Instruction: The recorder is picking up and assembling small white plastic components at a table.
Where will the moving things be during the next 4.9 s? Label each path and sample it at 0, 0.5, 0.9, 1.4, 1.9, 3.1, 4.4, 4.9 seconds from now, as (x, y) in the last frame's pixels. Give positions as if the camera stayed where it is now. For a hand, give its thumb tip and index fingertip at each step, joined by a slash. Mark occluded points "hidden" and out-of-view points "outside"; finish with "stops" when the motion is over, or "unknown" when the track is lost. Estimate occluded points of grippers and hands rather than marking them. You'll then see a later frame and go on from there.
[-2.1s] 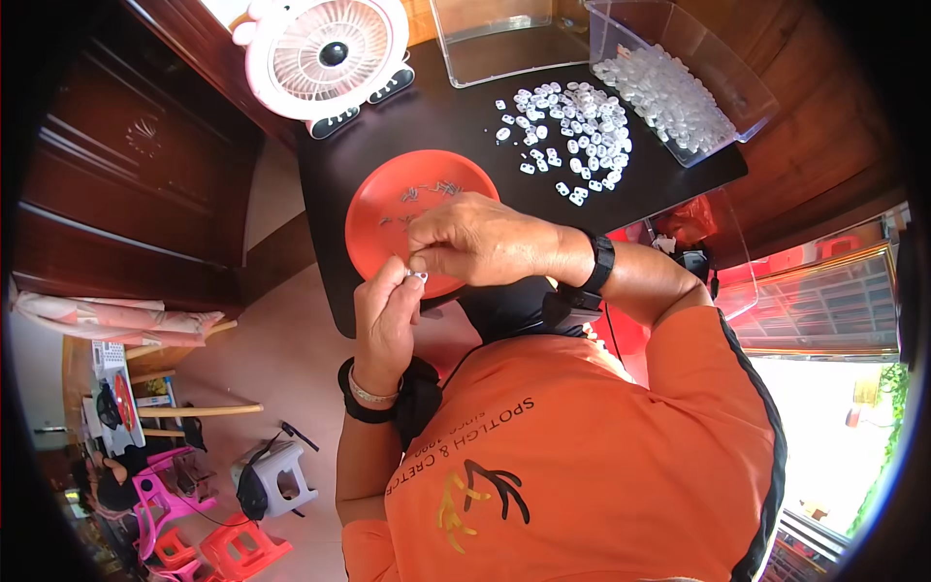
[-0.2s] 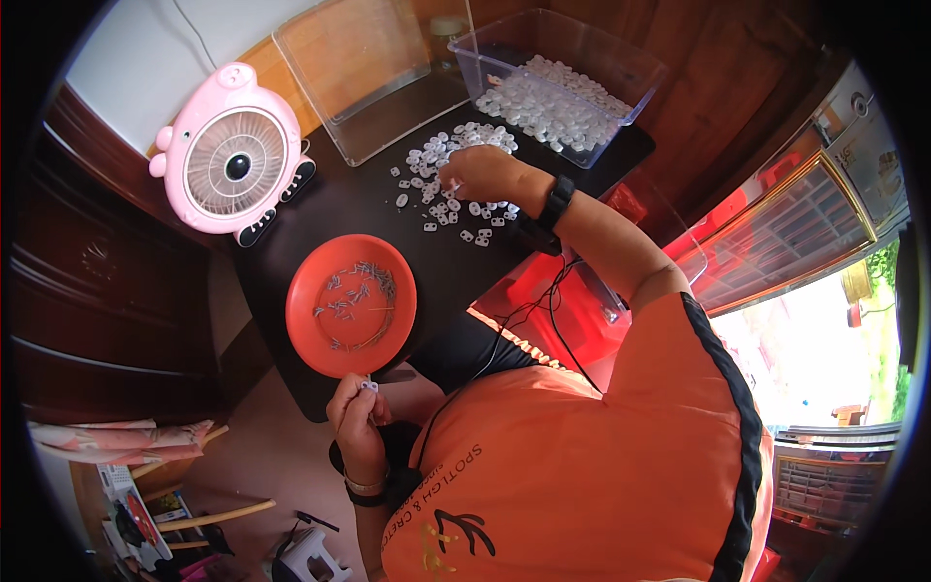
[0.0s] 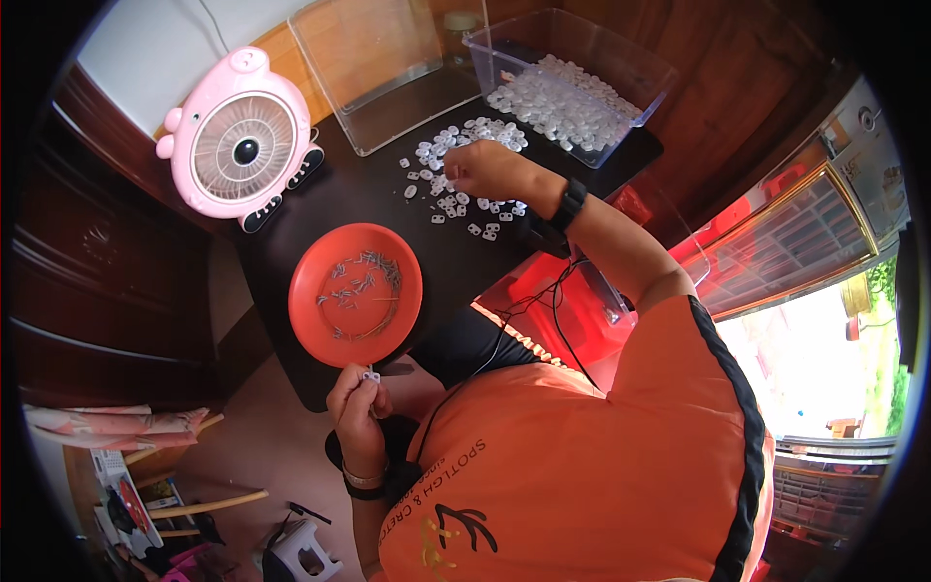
small white plastic clip piece: (372, 377) (353, 369) (354, 373) (359, 376) (358, 372) (360, 374) (369, 392) hidden
white oval plastic cap: hidden (364, 358) (364, 365) (353, 346) (350, 358) (362, 366) (373, 389) hidden
left hand: (367, 380)/(373, 394) (347, 373)/(364, 382) (346, 376)/(361, 385) (352, 380)/(364, 389) (353, 376)/(367, 385) (342, 371)/(365, 372) (353, 388)/(371, 406) (322, 391)/(341, 397)
right hand: (453, 186)/(450, 178) (383, 367)/(366, 360) (375, 373)/(367, 366) (356, 343)/(354, 345) (356, 355)/(349, 354) (375, 385)/(354, 365) (379, 405)/(366, 389) (528, 57)/(519, 33)

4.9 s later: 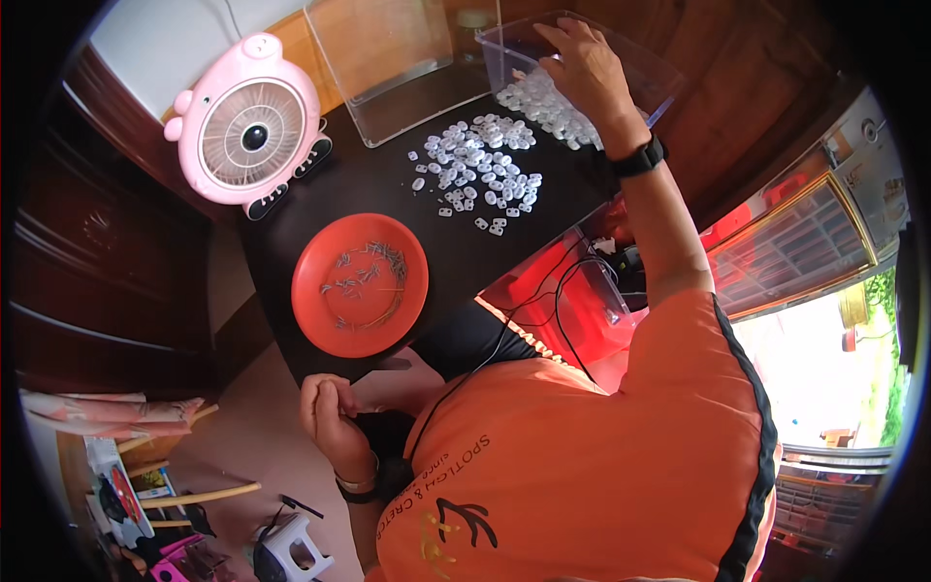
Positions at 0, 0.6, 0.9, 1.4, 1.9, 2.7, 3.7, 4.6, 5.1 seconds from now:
small white plastic clip piece: hidden hidden hidden (376, 384) (361, 389) (342, 377) (332, 366) (353, 363) (357, 366)
left hand: (322, 382)/(341, 389) (328, 386)/(345, 396) (351, 377)/(366, 381) (381, 391)/(394, 389) (359, 388)/(376, 398) (338, 378)/(356, 388) (328, 366)/(348, 377) (350, 364)/(366, 373) (354, 367)/(365, 384)
right hand: (537, 56)/(529, 32) (446, 212)/(445, 204) (410, 248)/(408, 241) (382, 378)/(379, 374) (370, 351)/(365, 348) (359, 288)/(357, 278) (360, 292)/(348, 286) (342, 349)/(356, 356) (356, 351)/(361, 349)

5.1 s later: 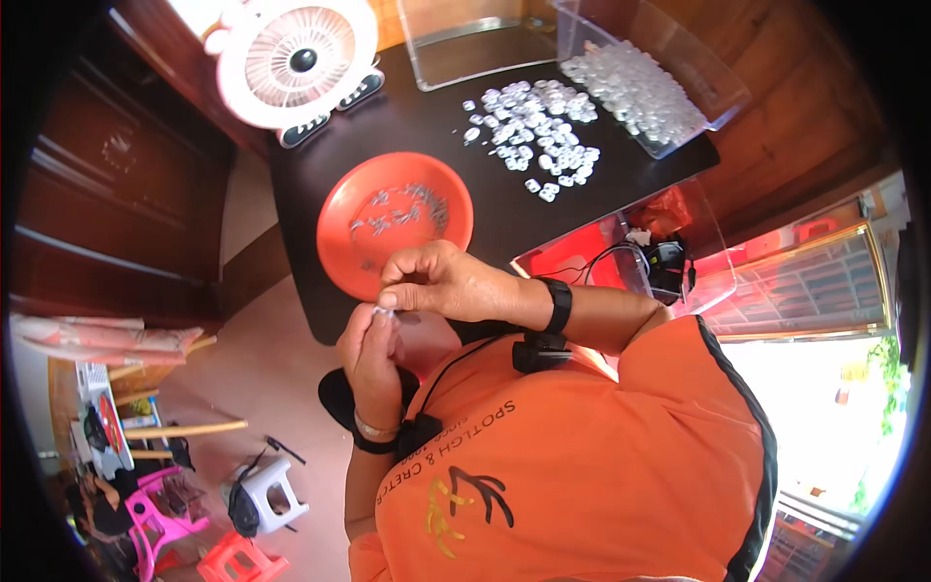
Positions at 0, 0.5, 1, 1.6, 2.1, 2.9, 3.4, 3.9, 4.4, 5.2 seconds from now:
small white plastic clip piece: (383, 311) (382, 313) (377, 306) (354, 318) (364, 318) (367, 321) (367, 320) (375, 323) (394, 277) hidden
white oval plastic cap: (471, 134) (450, 151) (426, 171) (352, 294) (356, 303) (358, 314) (367, 315) (375, 321) (400, 271) hidden
short metal pin: hidden (385, 304) (377, 297) (353, 309) (363, 310) hidden hidden hidden hidden hidden
left hand: (378, 312)/(387, 333) (377, 311)/(388, 335) (371, 306)/(389, 320) (346, 318)/(368, 330) (358, 318)/(374, 332) (362, 320)/(377, 331) (354, 317)/(377, 322) (351, 318)/(380, 324) (356, 319)/(384, 321) (351, 320)/(375, 323)
right hand: (387, 295)/(391, 294) (473, 129)/(464, 124) (426, 166)/(422, 164) (366, 291)/(363, 288) (372, 299)/(360, 293) (377, 314)/(369, 309) (386, 331)/(371, 312) (384, 333)/(370, 312) (418, 274)/(410, 261) (398, 201)/(387, 195)

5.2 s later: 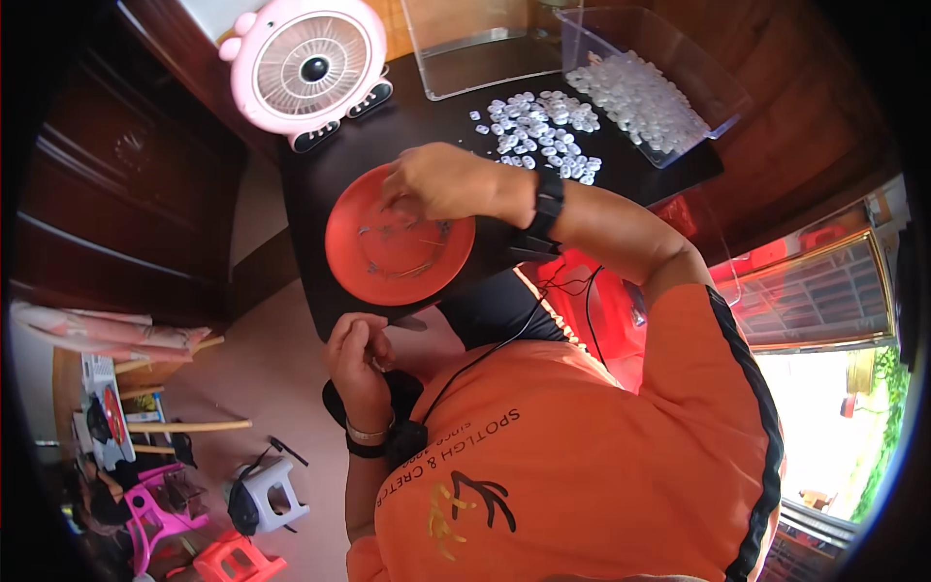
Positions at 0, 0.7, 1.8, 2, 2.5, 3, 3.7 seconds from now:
small white plastic clip piece: hidden hidden hidden (397, 325) (393, 323) (370, 332) (366, 318)
left hand: (355, 321)/(379, 324) (351, 325)/(374, 331) (387, 315)/(413, 312) (393, 322)/(415, 321) (390, 325)/(400, 332) (367, 332)/(373, 344) (361, 318)/(373, 328)
right hand: (404, 207)/(393, 201) (460, 138)/(460, 132) (422, 314)/(410, 312) (424, 332)/(409, 329) (409, 292)/(404, 286) (399, 239)/(390, 241) (395, 233)/(384, 231)

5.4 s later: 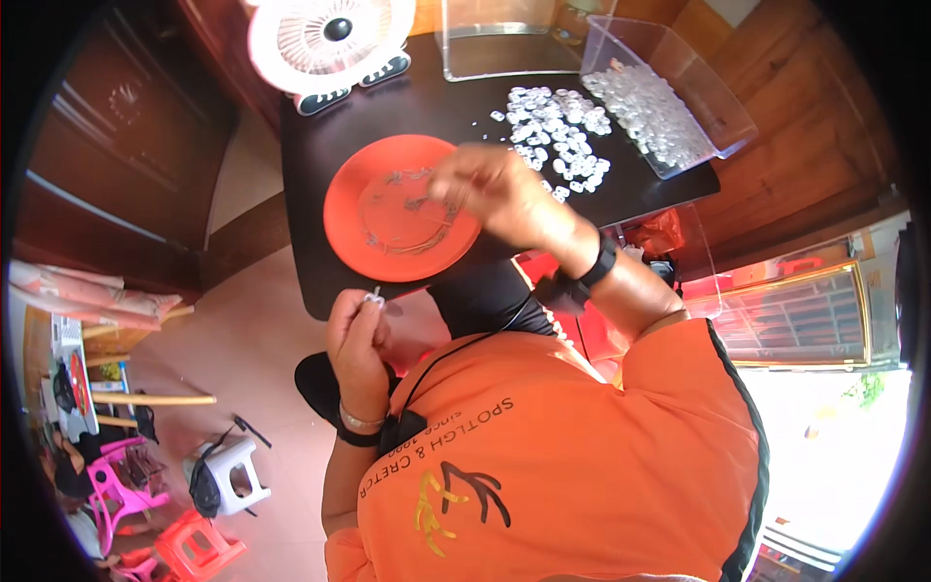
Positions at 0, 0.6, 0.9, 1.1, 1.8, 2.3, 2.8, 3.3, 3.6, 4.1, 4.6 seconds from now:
small white plastic clip piece: (374, 300) (378, 299) (375, 295) (373, 287) (345, 312) (353, 308) (354, 309) (358, 308) (352, 305) (357, 312) (363, 318)
white oval plastic cap: hidden hidden (494, 138) (428, 207) (353, 302) (358, 278) (357, 290) (356, 301) (351, 298) (359, 306) (365, 315)
short metal pin: (377, 291) (381, 290) (378, 285) (375, 277) (363, 289) (354, 298) (355, 300) hidden hidden hidden hidden
left hand: (368, 301)/(377, 314) (371, 297)/(381, 310) (368, 294)/(378, 308) (364, 287)/(376, 298) (333, 312)/(351, 319) (343, 309)/(354, 323) (344, 310)/(355, 327) (347, 310)/(359, 327) (347, 308)/(362, 320) (345, 307)/(368, 314) (344, 314)/(366, 327)
right hand: (443, 192)/(440, 187) (528, 129)/(521, 121) (498, 143)/(494, 135) (440, 206)/(427, 197) (368, 314)/(347, 305) (357, 274)/(348, 272) (359, 286)/(350, 283) (362, 298)/(354, 294) (365, 309)/(350, 294) (374, 324)/(350, 302) (369, 330)/(360, 311)

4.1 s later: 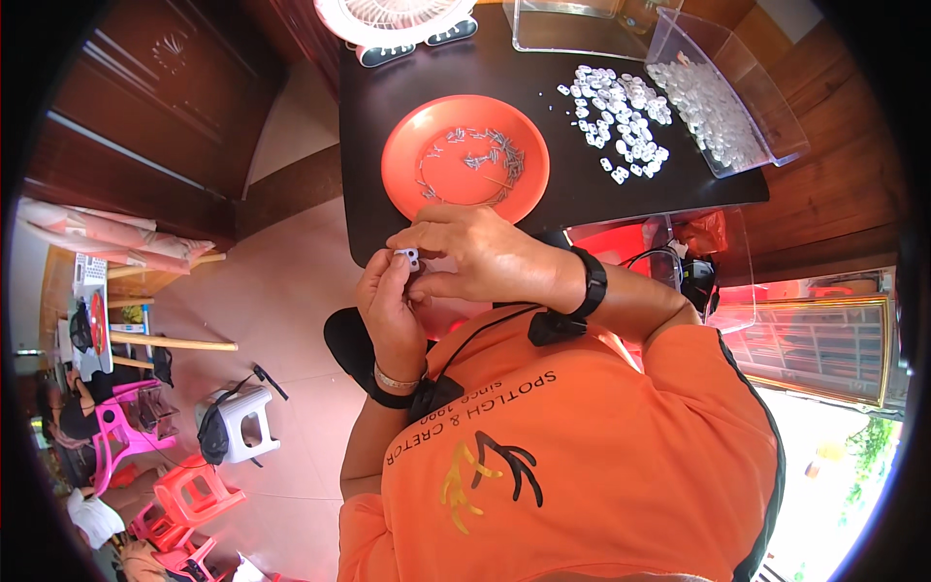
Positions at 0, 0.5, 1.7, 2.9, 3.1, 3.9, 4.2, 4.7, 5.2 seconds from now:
small white plastic clip piece: hidden hidden (604, 115) (420, 302) (386, 346) (369, 340) (379, 346) (372, 333) (388, 316)
left hand: (395, 256)/(417, 266) (393, 263)/(413, 279) (383, 256)/(406, 269) (429, 307)/(438, 311) (391, 348)/(406, 354) (367, 350)/(380, 355) (372, 345)/(384, 351) (374, 332)/(382, 341) (381, 316)/(393, 322)
right hand: (424, 275)/(402, 250) (418, 281)/(411, 261) (602, 118)/(594, 115) (432, 304)/(424, 300) (395, 347)/(383, 347) (431, 127)/(421, 128) (434, 142)/(420, 138) (423, 150)/(416, 146) (434, 159)/(425, 158)

